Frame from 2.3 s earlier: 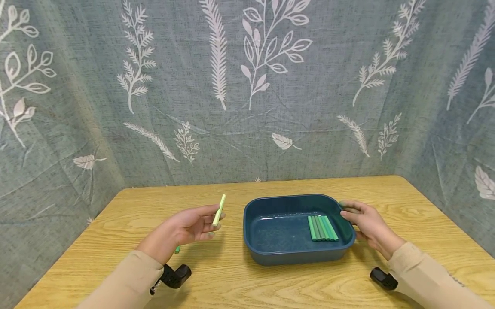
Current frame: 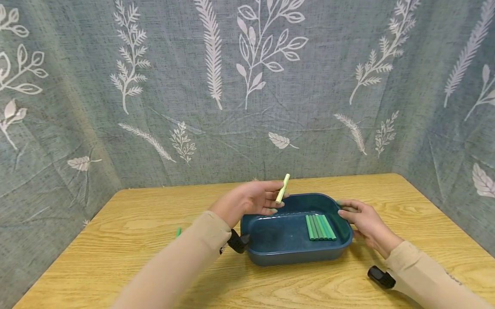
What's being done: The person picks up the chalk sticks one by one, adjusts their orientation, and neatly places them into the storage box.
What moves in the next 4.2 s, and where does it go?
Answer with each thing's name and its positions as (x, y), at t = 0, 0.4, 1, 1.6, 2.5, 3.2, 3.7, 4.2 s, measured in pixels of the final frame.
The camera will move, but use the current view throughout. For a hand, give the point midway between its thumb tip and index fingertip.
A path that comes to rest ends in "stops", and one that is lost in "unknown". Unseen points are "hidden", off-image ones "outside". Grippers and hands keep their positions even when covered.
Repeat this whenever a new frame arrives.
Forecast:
pale yellow-green chalk stick: (282, 189) (289, 200) (299, 223) (305, 230) stops
left hand: (274, 185) (281, 196) (290, 219) (289, 223) (256, 188) (214, 200) (196, 206) (174, 215)

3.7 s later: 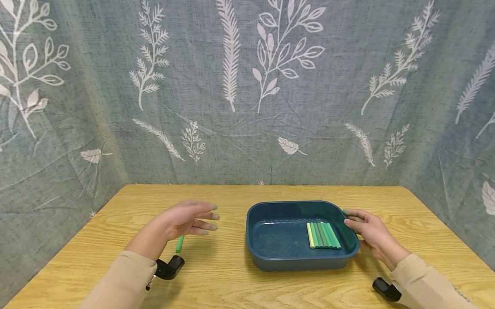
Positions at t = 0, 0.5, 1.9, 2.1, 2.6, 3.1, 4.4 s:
green chalk stick: (180, 241) (180, 241) (180, 241) (180, 241) (178, 241) (178, 237) (239, 205)
left hand: (206, 204) (182, 212) (176, 229) (177, 231) (175, 233) (174, 230) (230, 197)

